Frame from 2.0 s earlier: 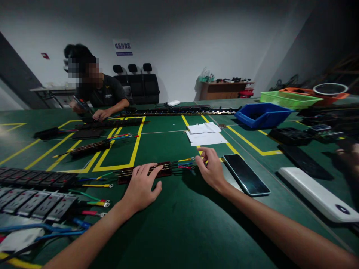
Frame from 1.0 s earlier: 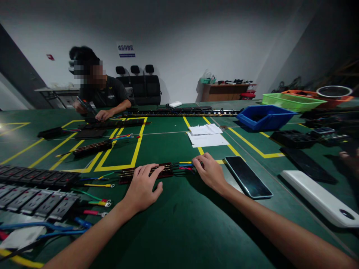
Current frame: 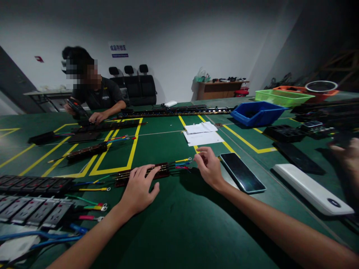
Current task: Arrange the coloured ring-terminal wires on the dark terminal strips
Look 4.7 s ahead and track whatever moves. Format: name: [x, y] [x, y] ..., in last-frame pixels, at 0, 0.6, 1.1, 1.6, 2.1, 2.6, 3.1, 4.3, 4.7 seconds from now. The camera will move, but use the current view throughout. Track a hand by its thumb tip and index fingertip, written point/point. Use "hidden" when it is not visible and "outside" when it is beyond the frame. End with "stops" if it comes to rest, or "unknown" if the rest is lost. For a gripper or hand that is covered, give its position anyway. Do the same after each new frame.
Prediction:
right hand: [195, 155]/[195, 153] [193, 156]/[191, 161] [191, 158]/[190, 159] [191, 156]/[191, 160] [191, 157]/[193, 164] [192, 155]/[190, 159] [192, 156]/[191, 161] stops

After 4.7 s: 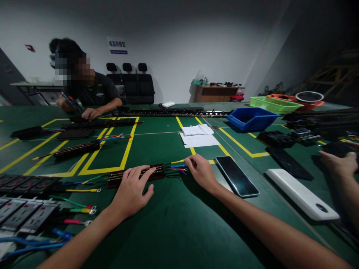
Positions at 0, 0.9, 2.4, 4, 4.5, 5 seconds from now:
left hand: [151, 183]/[155, 169] [151, 184]/[155, 168] [152, 184]/[155, 168] [173, 214]/[190, 208] unknown

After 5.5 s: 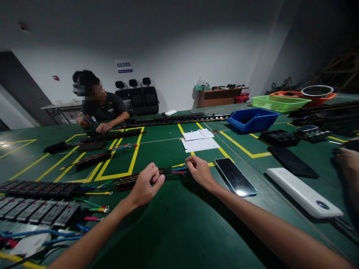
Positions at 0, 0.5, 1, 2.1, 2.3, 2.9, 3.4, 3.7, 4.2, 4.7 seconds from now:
left hand: [162, 175]/[154, 183] [154, 175]/[151, 180] [158, 177]/[157, 171] stops

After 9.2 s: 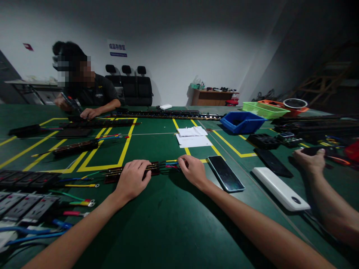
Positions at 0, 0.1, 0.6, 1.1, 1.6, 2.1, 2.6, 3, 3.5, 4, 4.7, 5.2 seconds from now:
right hand: [180, 159]/[179, 162] [180, 159]/[179, 164] [181, 158]/[179, 158] [182, 157]/[180, 161] [182, 157]/[183, 164] [180, 158]/[182, 165] [184, 156]/[180, 158] [186, 155]/[183, 163] [184, 154]/[180, 161] [184, 156]/[183, 164] [181, 157]/[182, 167] [182, 157]/[180, 162]

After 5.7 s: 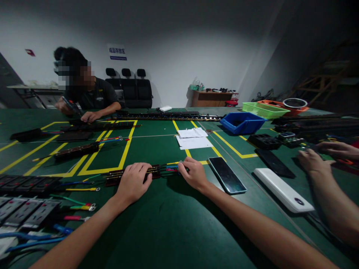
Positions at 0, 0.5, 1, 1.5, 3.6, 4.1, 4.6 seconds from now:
right hand: [180, 163]/[182, 173] [183, 159]/[179, 163] [181, 161]/[182, 172] [183, 159]/[181, 161] stops

